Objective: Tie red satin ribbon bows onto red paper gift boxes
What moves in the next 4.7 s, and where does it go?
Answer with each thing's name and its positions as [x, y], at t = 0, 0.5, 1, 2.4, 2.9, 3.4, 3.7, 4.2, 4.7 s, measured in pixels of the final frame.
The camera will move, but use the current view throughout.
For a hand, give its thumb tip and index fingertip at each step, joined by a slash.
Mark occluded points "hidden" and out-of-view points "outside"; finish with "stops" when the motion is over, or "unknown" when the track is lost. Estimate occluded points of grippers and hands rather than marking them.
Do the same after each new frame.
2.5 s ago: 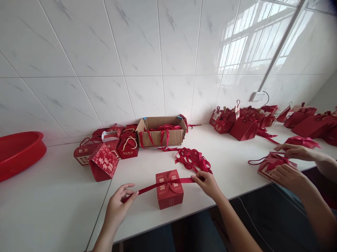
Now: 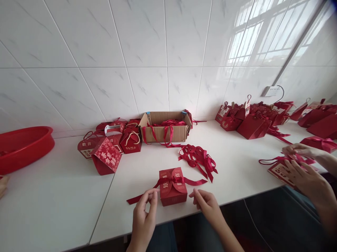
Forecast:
red satin ribbon: [172, 180] [172, 179] [172, 179] [173, 181] [171, 172] [173, 174] [180, 177] [177, 179] [175, 181]
left hand: [156, 192]/[158, 192] [146, 182]/[147, 176] [143, 179]/[140, 169] [154, 151]/[151, 148] [176, 180]/[177, 178] [178, 182]/[178, 179] [178, 182]/[178, 177] [164, 177]/[157, 168] [159, 182]/[152, 191]
right hand: [194, 188]/[190, 198] [192, 181]/[188, 182] [199, 173]/[199, 173] [183, 142]/[184, 150] [174, 141]/[176, 147] [179, 143]/[180, 150] [211, 147]/[211, 154] [215, 158]/[215, 163] [216, 164]/[216, 170]

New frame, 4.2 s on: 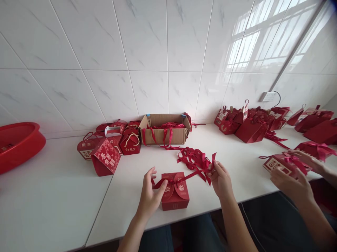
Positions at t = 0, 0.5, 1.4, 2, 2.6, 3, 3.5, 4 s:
left hand: [163, 179]/[156, 170] [158, 184]/[151, 193] [174, 187]/[173, 183] [173, 187]/[172, 183] [174, 171]/[175, 173] [163, 182]/[160, 187] [159, 181]/[160, 183] [176, 171]/[179, 176]
right hand: [214, 161]/[213, 166] [214, 167]/[214, 173] [185, 181]/[190, 188] [191, 183]/[191, 186] [179, 178]/[177, 172] [178, 178]/[176, 184] [175, 178]/[172, 181] [174, 185]/[175, 192]

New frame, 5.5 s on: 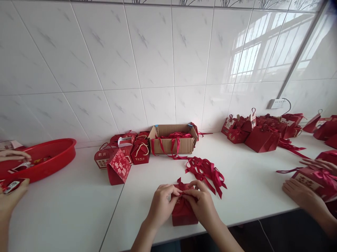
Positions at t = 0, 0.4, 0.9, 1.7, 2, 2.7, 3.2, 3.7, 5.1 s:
red satin ribbon: [182, 191] [181, 192] [181, 191] [182, 193] [181, 194] [177, 199] stops
left hand: [175, 195]/[178, 198] [173, 193]/[180, 196] [177, 194]/[179, 193] [176, 194]/[181, 194] [175, 194]/[181, 195] [174, 194]/[175, 195] [180, 194]/[177, 200] [179, 192]/[175, 197] [179, 205]/[175, 199]
right hand: [186, 193]/[181, 194] [183, 192]/[184, 200] [181, 191]/[180, 199] [185, 196]/[182, 188] [186, 190]/[179, 186] [192, 198]/[177, 201] [192, 197]/[178, 202] [193, 198]/[182, 202] [193, 194]/[181, 201]

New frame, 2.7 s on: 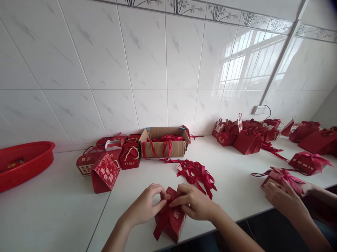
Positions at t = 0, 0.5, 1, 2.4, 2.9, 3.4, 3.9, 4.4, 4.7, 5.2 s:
red satin ribbon: [168, 205] [170, 206] [173, 207] [170, 206] [174, 200] [178, 201] [179, 201] [180, 201] [181, 201] [183, 204]
left hand: [164, 200]/[166, 202] [171, 200]/[168, 207] [170, 198]/[166, 204] [170, 212]/[166, 206] [174, 197]/[168, 198] [177, 199]/[175, 201] [177, 201]/[173, 204] [177, 198]/[170, 205] [178, 199]/[175, 202] [181, 202]/[175, 205]
right hand: [184, 203]/[168, 208] [184, 202]/[169, 209] [185, 203]/[173, 209] [184, 199]/[172, 208] [187, 200]/[176, 198] [184, 194]/[182, 192] [185, 194]/[187, 191] [187, 196]/[187, 193] [190, 199]/[194, 200] [191, 198]/[193, 197]

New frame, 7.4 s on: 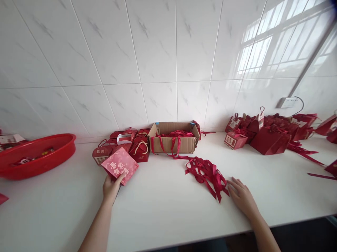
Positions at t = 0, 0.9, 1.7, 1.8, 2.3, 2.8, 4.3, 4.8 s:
red floral gift box: [120, 166] [188, 175] stops
bunch of red satin ribbons: [176, 135] [176, 135] [176, 135] [176, 135] [170, 142] stops
left hand: [126, 172]/[119, 172] [163, 146]/[162, 139] [163, 162]/[168, 161] [163, 162]/[168, 161] [164, 163]/[168, 165] [167, 164]/[166, 160] [163, 162]/[165, 163] [163, 161]/[165, 163]
right hand: [229, 186]/[226, 181] [229, 185]/[226, 181] [213, 174]/[209, 170] [192, 169]/[186, 165] [171, 143]/[170, 140] [170, 154]/[171, 152] [167, 146]/[169, 147] [171, 150]/[170, 148]

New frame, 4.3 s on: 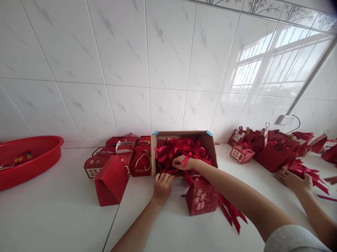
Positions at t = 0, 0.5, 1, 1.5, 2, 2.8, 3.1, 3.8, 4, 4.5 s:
bunch of red satin ribbons: [182, 155] [182, 155] [182, 157] [182, 157] [181, 158] [185, 159] [186, 160] stops
right hand: [176, 159]/[177, 159] [179, 163]/[178, 161] [181, 152]/[182, 155] [182, 146]/[183, 146] [162, 159]/[158, 152] [170, 170]/[168, 166] [175, 162]/[175, 159] [172, 163]/[171, 159] [172, 162]/[171, 158] [171, 164]/[169, 160]

